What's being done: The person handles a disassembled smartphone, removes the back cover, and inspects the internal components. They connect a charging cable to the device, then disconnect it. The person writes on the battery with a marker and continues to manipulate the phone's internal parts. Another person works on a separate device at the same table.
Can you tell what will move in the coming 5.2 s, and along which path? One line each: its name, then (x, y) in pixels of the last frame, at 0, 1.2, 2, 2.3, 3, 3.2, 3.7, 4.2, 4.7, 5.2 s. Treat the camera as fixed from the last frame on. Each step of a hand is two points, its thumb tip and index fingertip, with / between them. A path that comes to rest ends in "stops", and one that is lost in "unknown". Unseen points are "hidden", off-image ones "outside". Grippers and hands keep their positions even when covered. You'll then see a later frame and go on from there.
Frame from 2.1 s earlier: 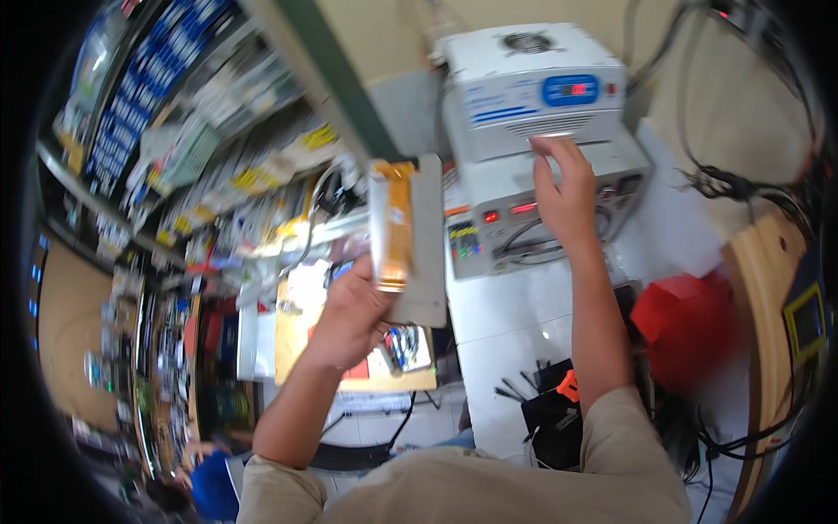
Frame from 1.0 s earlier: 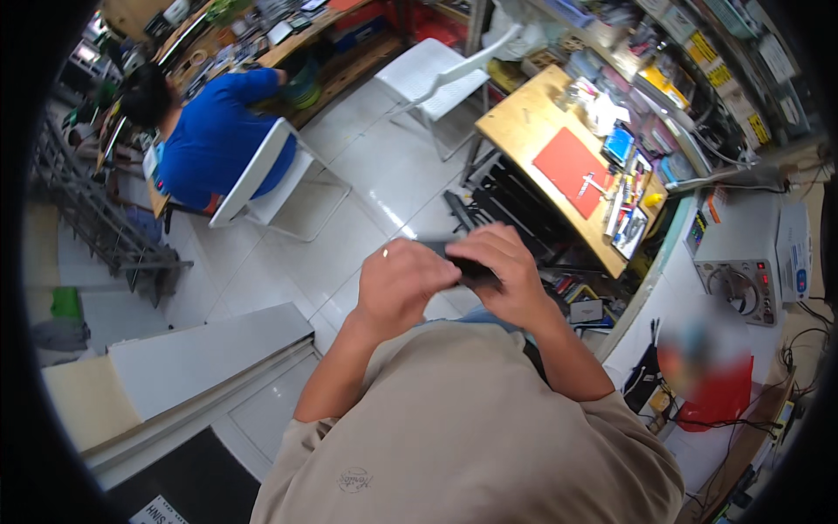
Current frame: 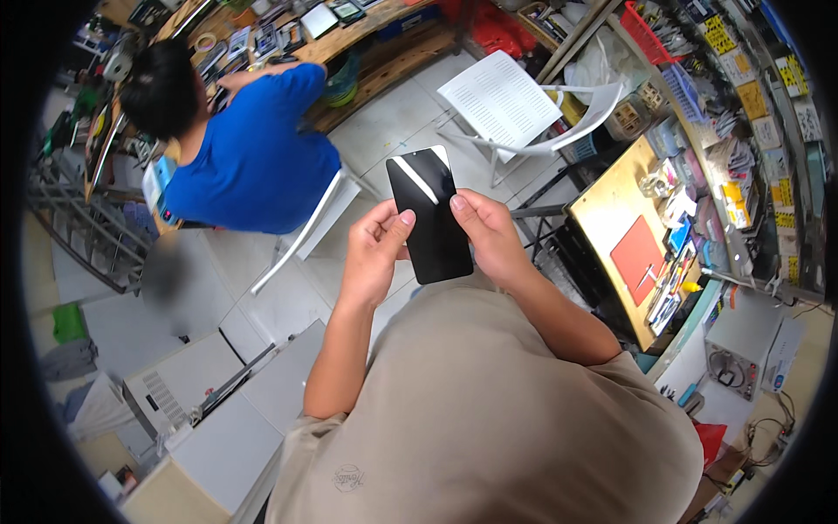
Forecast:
black phone screen with orange flex cable: (429, 215) outside outside outside outside outside outside outside outside outside
left hand: (410, 211)/(421, 205) outside outside (361, 28)/(339, 27) (358, 32)/(334, 32) (358, 28)/(336, 34) (353, 28)/(340, 35) (353, 30)/(336, 33) (360, 20)/(329, 24) (361, 22)/(329, 25)
right hand: (451, 205)/(435, 201) outside outside outside outside outside outside outside outside outside

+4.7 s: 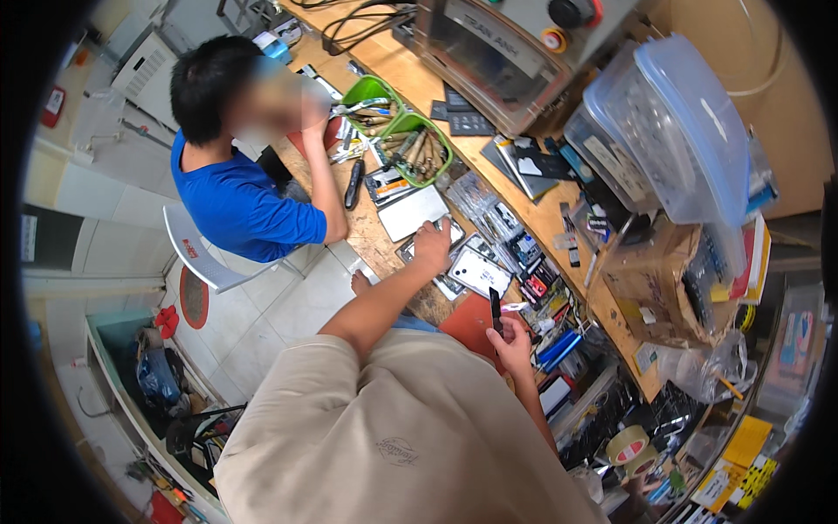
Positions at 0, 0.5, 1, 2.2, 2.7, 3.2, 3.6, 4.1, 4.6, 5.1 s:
black phone screen with orange flex cable: (496, 314) (482, 313) (497, 327) (569, 322) (557, 324) (529, 329) (533, 319) (506, 305) (501, 283) (501, 280)
opened phone body with battery: (437, 237) (437, 237) (436, 241) (446, 246) (468, 268) (485, 275) (497, 285) (501, 294) (502, 292) hidden
left hand: (444, 260)/(441, 220) (436, 264)/(437, 222) (434, 259)/(433, 224) (439, 304)/(448, 163) (430, 280)/(468, 177) (480, 320)/(495, 197) (501, 329)/(501, 216) (519, 294)/(506, 252) (508, 278)/(508, 251) (512, 230)/(515, 199)
right hand: (489, 331)/(499, 320) (475, 331)/(485, 320) (490, 343)/(500, 333) (537, 383)/(564, 315) (525, 377)/(566, 330) (516, 377)/(549, 328) (518, 369)/(553, 318) (505, 325)/(517, 279) (491, 324)/(515, 289) (500, 338)/(502, 317)

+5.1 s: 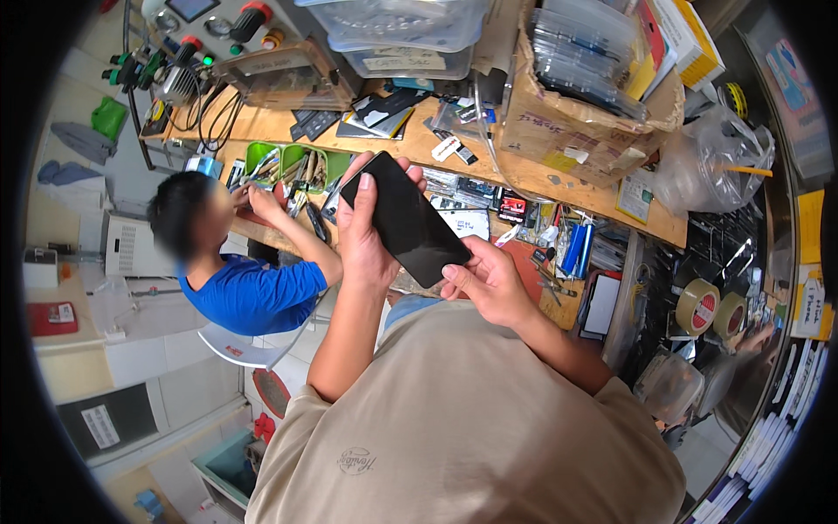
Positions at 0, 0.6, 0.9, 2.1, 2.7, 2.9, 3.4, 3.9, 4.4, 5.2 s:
black phone screen with orange flex cable: (405, 219) (404, 251) (412, 253) hidden (444, 265) (436, 287) hidden hidden hidden hidden
opened phone body with battery: hidden hidden hidden (405, 226) (400, 220) (398, 218) (393, 213) (383, 208) (390, 203) (399, 212)
left hand: (367, 175)/(370, 151) (343, 207)/(355, 169) (371, 209)/(386, 192) (405, 276)/(409, 250) (378, 278)/(393, 259) (394, 275)/(399, 278) (406, 255)/(400, 230) (420, 250)/(398, 218) (428, 250)/(400, 211) (425, 265)/(401, 220)
right hand: (446, 269)/(446, 250) (448, 295)/(447, 263) (440, 303)/(437, 247) (452, 253)/(422, 246) (422, 269)/(427, 234) (431, 270)/(433, 245) (448, 245)/(444, 233) (447, 223)/(453, 218) (445, 237)/(445, 224) (440, 254)/(439, 255)

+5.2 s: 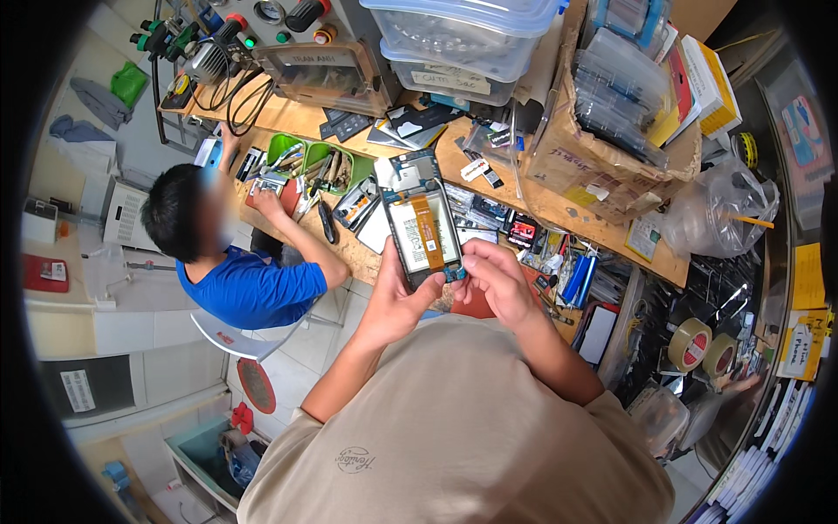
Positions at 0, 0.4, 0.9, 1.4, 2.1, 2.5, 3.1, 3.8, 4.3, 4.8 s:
opened phone body with battery: (422, 220) (430, 222) (427, 232) (431, 232) (413, 227) (409, 223) (413, 223) (421, 224) (445, 273) (460, 273)
left hand: (441, 275)/(422, 228) (443, 281)/(429, 235) (443, 290)/(424, 240) (443, 283)/(416, 241) (417, 280)/(407, 239) (416, 278)/(404, 244) (431, 274)/(410, 238) (436, 277)/(417, 237) (452, 275)/(438, 229) (466, 279)/(458, 238)
right hand: (457, 265)/(455, 267) (457, 272)/(457, 275) (454, 281)/(455, 282) (449, 280)/(447, 281) (442, 279)/(439, 281) (435, 279)/(434, 280) (439, 279)/(443, 284) (447, 287)/(458, 285) (482, 269)/(483, 260) (476, 267)/(481, 243)

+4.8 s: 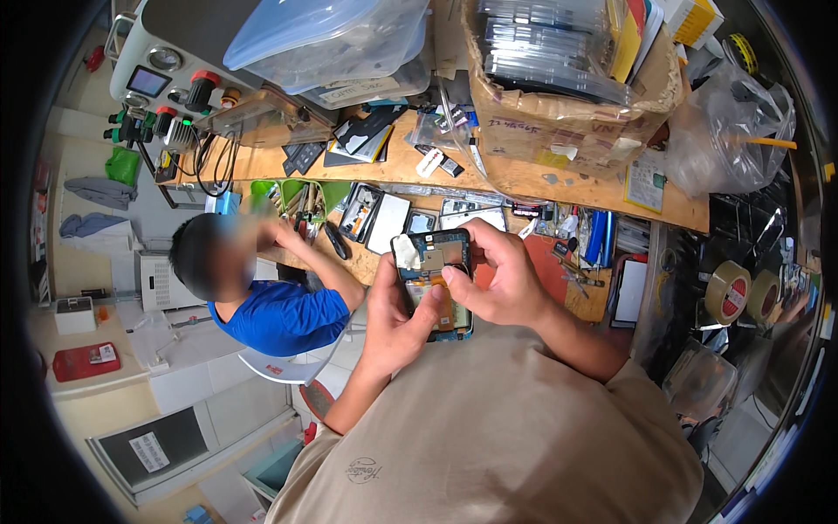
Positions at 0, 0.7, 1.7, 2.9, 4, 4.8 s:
opened phone body with battery: (433, 284) (430, 278) (436, 277) (337, 371) (290, 493) outside
left hand: (442, 288)/(424, 248) (428, 267)/(422, 243) (422, 268)/(423, 258) (327, 364)/(324, 360) (288, 495)/(293, 496) outside
right hand: (449, 273)/(449, 248) (442, 270)/(445, 245) (436, 268)/(447, 238) (333, 360)/(324, 348) (285, 491)/(282, 490) outside

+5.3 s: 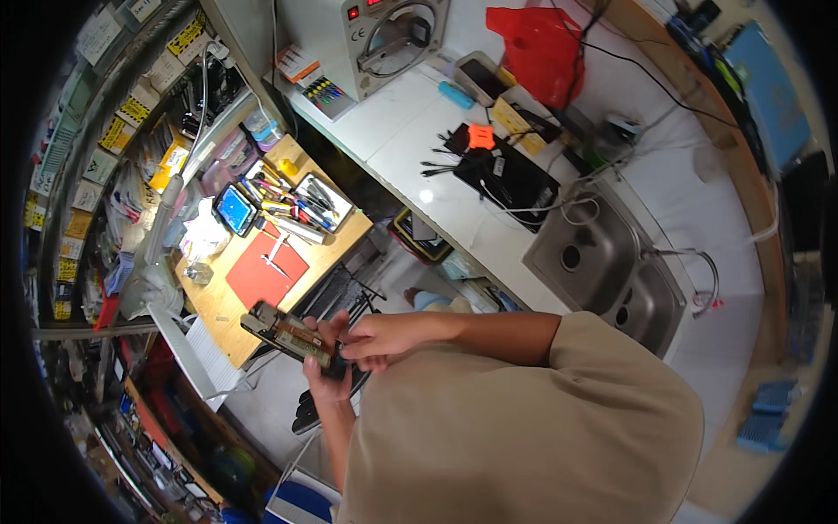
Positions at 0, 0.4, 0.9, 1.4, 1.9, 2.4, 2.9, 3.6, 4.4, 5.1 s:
black phone screen with orange flex cable: hidden (329, 332) (364, 265) (363, 218) (359, 222) (347, 235) (352, 237) (329, 295) (374, 241) (475, 174)
opened phone body with battery: (293, 338) (330, 334) (364, 268) (364, 220) (360, 224) (348, 237) (352, 239) (331, 297) (375, 244) (475, 177)
black multi-head charging cable: (440, 169) (438, 171) (436, 183) (463, 172) (463, 195) (444, 194) (468, 195) (449, 241) (459, 239) (501, 208)
left hand: (307, 358)/(316, 320) (347, 344)/(339, 331) (372, 279)/(369, 272) (380, 234)/(378, 220) (394, 243)/(382, 229) (376, 253)/(374, 243) (381, 260)/(378, 245) (389, 288)/(358, 281) (413, 284)/(384, 267) (365, 389)/(340, 375)
right hand: (345, 358)/(353, 364) (462, 178)/(456, 170) (428, 208)/(419, 218) (449, 202)/(442, 218) (433, 240)/(446, 242) (418, 239)/(424, 240) (431, 246)/(429, 233) (425, 282)/(427, 268) (428, 257)/(411, 253) (486, 199)/(485, 194)

